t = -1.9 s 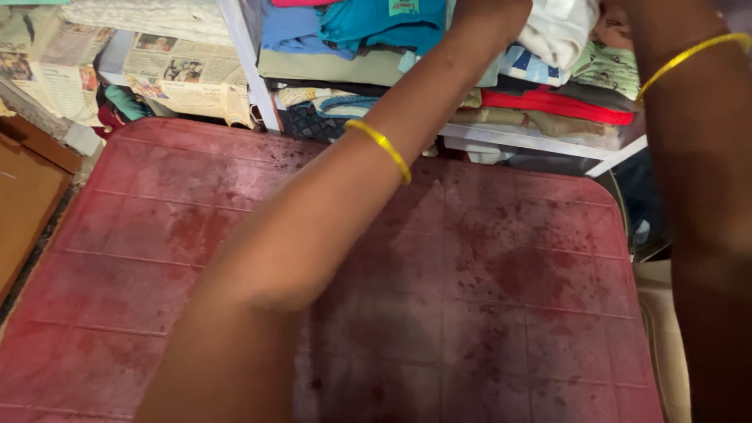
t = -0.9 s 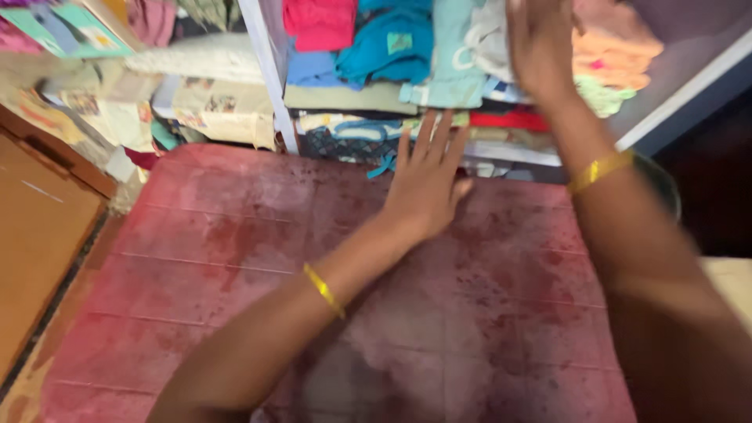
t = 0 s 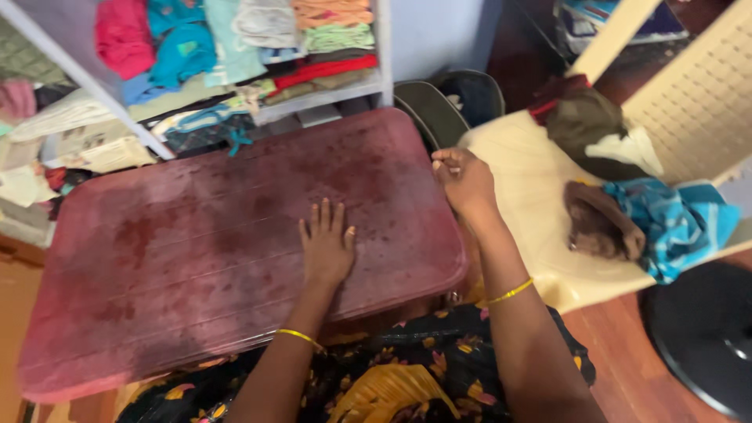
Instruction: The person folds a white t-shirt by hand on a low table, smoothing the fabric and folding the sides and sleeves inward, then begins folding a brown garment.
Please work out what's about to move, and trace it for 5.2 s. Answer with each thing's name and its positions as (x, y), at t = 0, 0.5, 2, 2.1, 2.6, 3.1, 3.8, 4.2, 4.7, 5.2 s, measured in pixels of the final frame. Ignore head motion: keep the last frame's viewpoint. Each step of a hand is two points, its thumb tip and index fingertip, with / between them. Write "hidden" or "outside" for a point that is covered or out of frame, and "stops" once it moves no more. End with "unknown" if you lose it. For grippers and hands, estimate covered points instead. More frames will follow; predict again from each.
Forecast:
olive-brown and white scarf: (593, 129) (593, 129) (465, 171) (418, 205) (381, 231) stops
red and black striped knit cap: (559, 94) (559, 94) (559, 94) (559, 94) (559, 94) (564, 98) (623, 92) (631, 100) (566, 151) (566, 151)
blue striped shirt: (676, 223) (676, 223) (676, 223) (676, 223) (676, 223) (676, 223) (676, 223) (676, 223) (676, 223) (657, 103)
left hand: (352, 229)/(339, 203) (352, 228)/(339, 204) (335, 226)/(322, 204) (337, 228)/(327, 205) (344, 233)/(338, 206) (345, 241)/(334, 209) (348, 241)/(335, 210) (345, 236)/(334, 208) (349, 233)/(339, 205) (348, 233)/(341, 207)
right hand: (436, 165)/(438, 157) (540, 172)/(551, 163) (301, 226)/(294, 163) (275, 269)/(256, 207) (408, 161)/(407, 145) (522, 123)/(536, 111) (598, 53)/(608, 45) outside (669, 204)/(684, 192) (705, 88)/(722, 84)

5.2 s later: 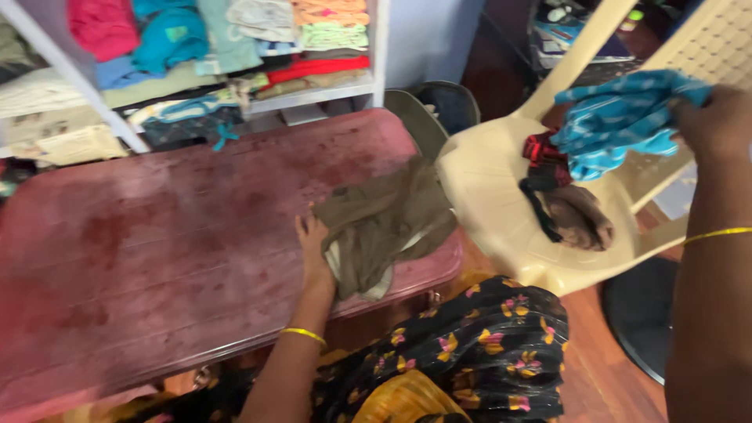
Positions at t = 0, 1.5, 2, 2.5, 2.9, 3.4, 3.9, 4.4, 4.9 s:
olive-brown and white scarf: (382, 226) (325, 223) (263, 224) (223, 225) (237, 207) (285, 231) (288, 229) (266, 216) (236, 219)
blue striped shirt: (625, 118) (421, 147) stops
left hand: (343, 232)/(336, 206) (214, 202)/(228, 208) (58, 208)/(79, 202) outside outside (189, 229)/(176, 208) (231, 230)/(235, 223) (78, 196)/(97, 199) outside
right hand: (666, 105)/(678, 103) (310, 186)/(306, 173) (295, 243)/(279, 222) (385, 126)/(377, 120) (457, 102)/(463, 92) (353, 193)/(352, 186) (361, 207)/(351, 180) (275, 271)/(262, 255) (428, 108)/(423, 103)

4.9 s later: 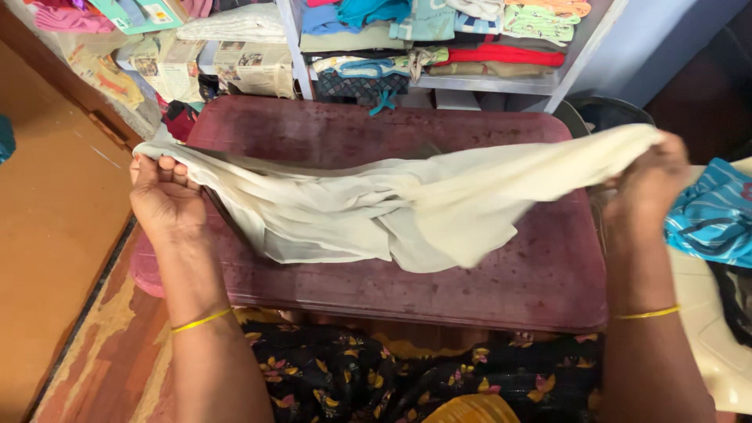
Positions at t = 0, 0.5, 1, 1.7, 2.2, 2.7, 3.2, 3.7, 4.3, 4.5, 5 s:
olive-brown and white scarf: (388, 206) (389, 216) (394, 215) (404, 214) (404, 212) (427, 214) (390, 121) (439, 165) (383, 165) (373, 160) (379, 166)
left hand: (138, 155)/(146, 155) (214, 144)/(201, 129) (320, 201)/(329, 186) (325, 245)/(313, 186) (338, 234)/(322, 180) (377, 266)/(367, 196) (206, 54)/(218, 28) (258, 131)/(253, 126) (329, 201)/(325, 165) (304, 203)/(292, 163) (320, 217)/(317, 198)
right hand: (641, 141)/(637, 133) (526, 171)/(533, 156) (497, 190)/(489, 188) (459, 269)/(461, 243) (552, 178)/(554, 172) outside (724, 146)/(726, 149) outside (459, 221)/(454, 204) (477, 214)/(474, 191) (551, 193)/(548, 187)

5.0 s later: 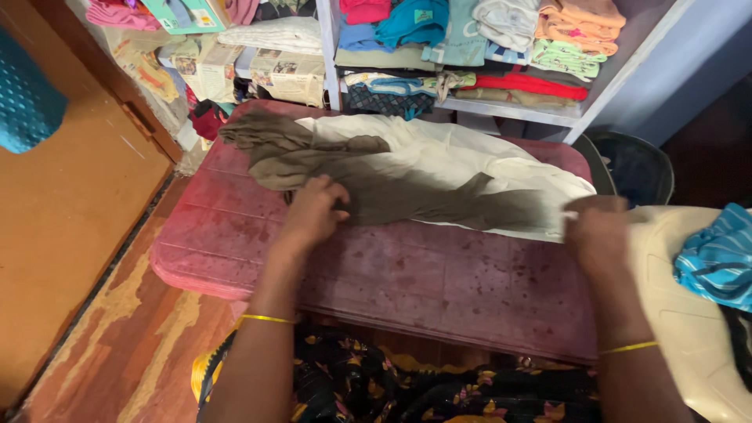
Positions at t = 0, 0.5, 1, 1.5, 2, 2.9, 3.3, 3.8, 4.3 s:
olive-brown and white scarf: (405, 176) (408, 175) (422, 194) (424, 195) (421, 197) (433, 199) (444, 200) (440, 195) (432, 191)
left hand: (344, 218)/(344, 200) (364, 192)/(364, 188) (336, 149)/(337, 142) (369, 194)/(379, 173) (374, 226)/(373, 193) (374, 214)/(370, 185) (312, 163)/(314, 167) (355, 159)/(350, 138) (386, 229)/(395, 223)
right hand: (570, 221)/(567, 214) (477, 248)/(474, 222) (497, 312)/(488, 308) (496, 292)/(489, 292) (421, 268)/(410, 241) (607, 165)/(633, 136) (617, 170)/(641, 145) (580, 197)/(613, 181) (453, 232)/(452, 219)

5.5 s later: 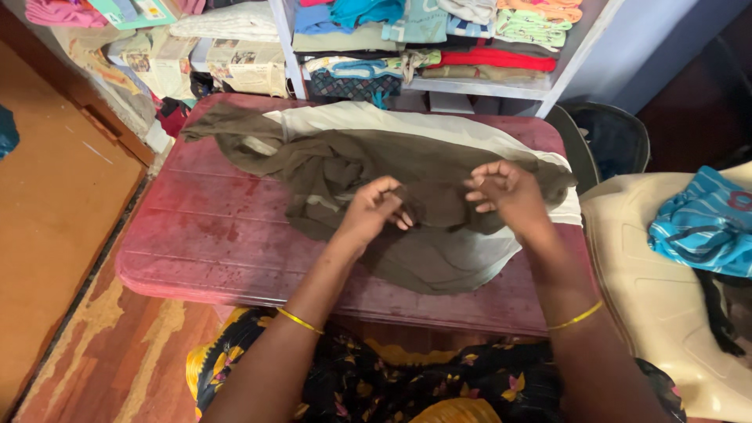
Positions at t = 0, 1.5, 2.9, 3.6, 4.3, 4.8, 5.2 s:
left hand: (402, 197)/(406, 195) (416, 244)/(408, 237) (415, 245)/(432, 226) (395, 203)/(381, 196) (401, 205)/(387, 199) (410, 214)/(415, 200) (434, 223)/(426, 206)
right hand: (475, 178)/(474, 174) (439, 248)/(435, 230) (476, 264)/(469, 252) (475, 218)/(471, 211) (414, 228)/(424, 210) (465, 199)/(463, 186) (446, 212)/(443, 195)

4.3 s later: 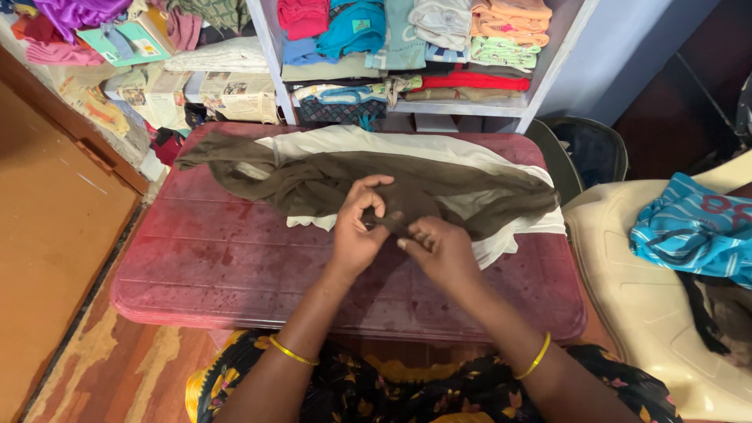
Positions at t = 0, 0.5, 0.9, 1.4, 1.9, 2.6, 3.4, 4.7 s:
left hand: (388, 221)/(374, 216) (397, 229)/(401, 215) (420, 237)/(412, 221) (378, 227)/(387, 223) (408, 238)/(395, 234) (390, 222)/(372, 226) (401, 226)/(404, 222) (405, 240)/(405, 233)
right hand: (402, 243)/(411, 225) (449, 212)/(445, 200) (431, 226)/(427, 210) (490, 188)/(496, 170) (430, 218)/(435, 199) (403, 240)/(407, 223) (442, 218)/(437, 200) (426, 229)/(413, 212)

